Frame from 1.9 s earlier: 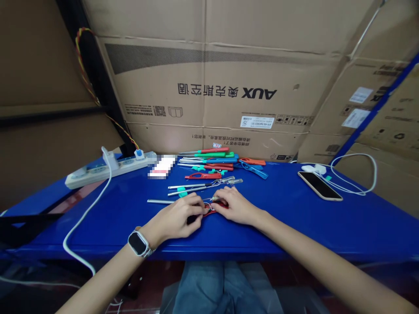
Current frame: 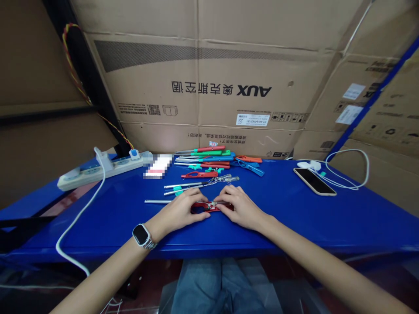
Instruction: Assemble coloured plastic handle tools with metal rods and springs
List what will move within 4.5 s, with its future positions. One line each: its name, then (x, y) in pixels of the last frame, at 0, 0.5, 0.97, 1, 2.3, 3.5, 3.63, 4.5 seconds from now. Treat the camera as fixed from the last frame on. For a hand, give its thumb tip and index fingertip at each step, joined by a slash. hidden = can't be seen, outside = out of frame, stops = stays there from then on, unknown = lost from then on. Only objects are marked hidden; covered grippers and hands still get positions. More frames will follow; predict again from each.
left hand: (210, 215)/(210, 206) (209, 215)/(210, 210) (209, 214)/(212, 208) (209, 215)/(212, 207) (207, 214)/(212, 201) (199, 200)/(199, 204) (199, 203)/(200, 206) (198, 204)/(197, 209)
right hand: (217, 205)/(213, 204) (216, 206)/(213, 205) (217, 204)/(213, 204) (217, 204)/(213, 204) (218, 203)/(214, 200) (210, 199)/(208, 202) stops

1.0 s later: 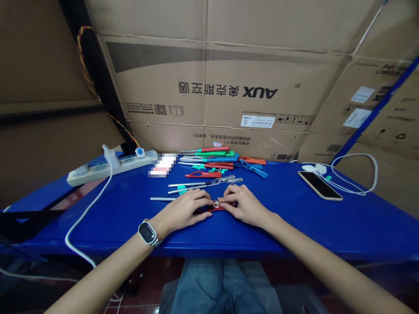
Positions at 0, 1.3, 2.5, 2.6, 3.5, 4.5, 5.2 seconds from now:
left hand: (212, 214)/(216, 207) (210, 214)/(216, 201) (203, 200)/(203, 204) (202, 202)/(203, 206) (201, 203)/(200, 208) (201, 202)/(202, 207) (203, 206)/(206, 205)
right hand: (221, 204)/(217, 204) (221, 203)/(217, 200) (214, 199)/(211, 202) (214, 199)/(212, 203) (215, 199)/(213, 200) (220, 200)/(215, 204) (217, 198)/(214, 203)

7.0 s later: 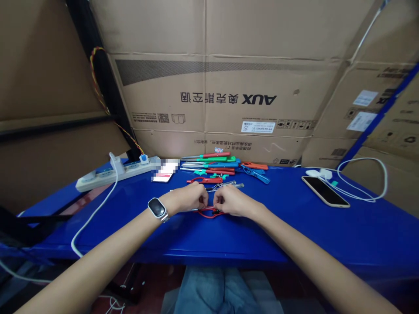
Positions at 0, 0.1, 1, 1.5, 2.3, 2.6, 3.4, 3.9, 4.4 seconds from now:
red handle base shell: (212, 212) (212, 212) (213, 211) (218, 209) (223, 209) stops
green plastic trigger: hidden hidden hidden hidden (214, 175) (214, 175) (214, 175) (210, 172) (216, 190)
left hand: (199, 206)/(204, 212) (200, 207)/(204, 213) (195, 209)/(200, 209) (202, 206)/(201, 210) (201, 194)/(202, 196) (199, 179)/(201, 182) (196, 177)/(197, 179) (196, 177)/(199, 178) (209, 189)/(215, 188)
right hand: (221, 206)/(216, 210) (221, 206)/(216, 210) (218, 206)/(217, 210) (223, 203)/(220, 207) (230, 187)/(227, 187) (211, 182)/(210, 180) (226, 174)/(222, 176) (210, 173)/(210, 174) (213, 183)/(214, 186)

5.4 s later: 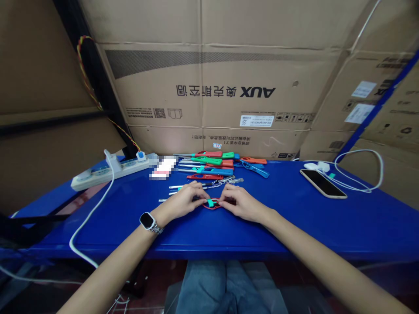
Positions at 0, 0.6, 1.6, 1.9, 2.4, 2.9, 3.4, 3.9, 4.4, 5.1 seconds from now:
right hand: (219, 203)/(220, 207) (219, 203)/(220, 208) (215, 200)/(214, 201) (216, 200)/(214, 201) (217, 199)/(216, 200) (216, 200)/(216, 201) (219, 203)/(216, 198) (219, 199)/(216, 197) (216, 200)/(216, 200) (217, 201)/(214, 196)

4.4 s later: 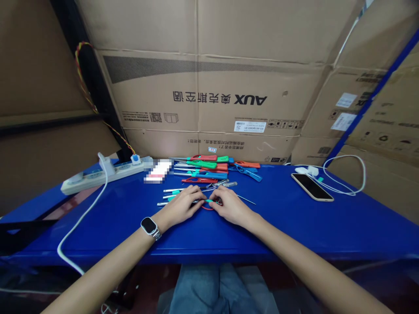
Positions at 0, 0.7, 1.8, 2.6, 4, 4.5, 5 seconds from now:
red handle cover shell: (201, 181) (201, 181) (201, 181) (201, 181) (200, 174) (215, 187) (212, 191)
left hand: (205, 201)/(207, 203) (200, 204)/(206, 203) (198, 205)/(206, 205) (197, 205)/(207, 204) (180, 186)/(189, 181) (204, 189)/(204, 176) (201, 192)/(201, 186)
right hand: (211, 203)/(210, 203) (211, 204)/(209, 199) (213, 206)/(211, 205) (224, 203)/(218, 205) (211, 179)/(209, 179) (219, 183)/(216, 182) (215, 196)/(214, 191)

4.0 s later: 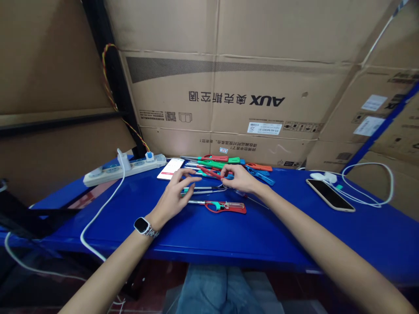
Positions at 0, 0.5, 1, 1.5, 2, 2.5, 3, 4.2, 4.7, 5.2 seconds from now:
red handle base shell: (228, 208) (228, 208) (228, 208) (224, 209) (225, 208) (227, 208) (228, 208) (225, 204) (208, 196) (172, 193)
metal rod with inner mechanism: (203, 202) (203, 202) (203, 202) (199, 203) (200, 203) (197, 202) (194, 203) (192, 185) (198, 154) (192, 152)
green plastic trigger: (217, 206) (217, 206) (217, 206) (217, 206) (217, 205) (218, 205) (220, 205) hidden (204, 185) hidden
red handle cover shell: (213, 174) (228, 189) (226, 192) (226, 205) (227, 205) (229, 204) (229, 204) (226, 202) (209, 195) (173, 192)
left hand: (194, 186)/(203, 181) (217, 190)/(217, 177) (214, 193)/(214, 187) (204, 179)/(206, 190) (211, 187)/(209, 196) (220, 213)/(218, 204) (224, 212)/(220, 205) (220, 201)/(221, 193) (206, 171)/(207, 180) (189, 167)/(189, 172)
right hand: (223, 180)/(221, 180) (232, 185)/(228, 183) (228, 197)/(226, 192) (226, 212)/(225, 205) (227, 211)/(226, 203) (229, 211)/(227, 203) (229, 210)/(230, 205) (231, 209)/(233, 210) (210, 201)/(210, 204) (198, 194)/(197, 193)

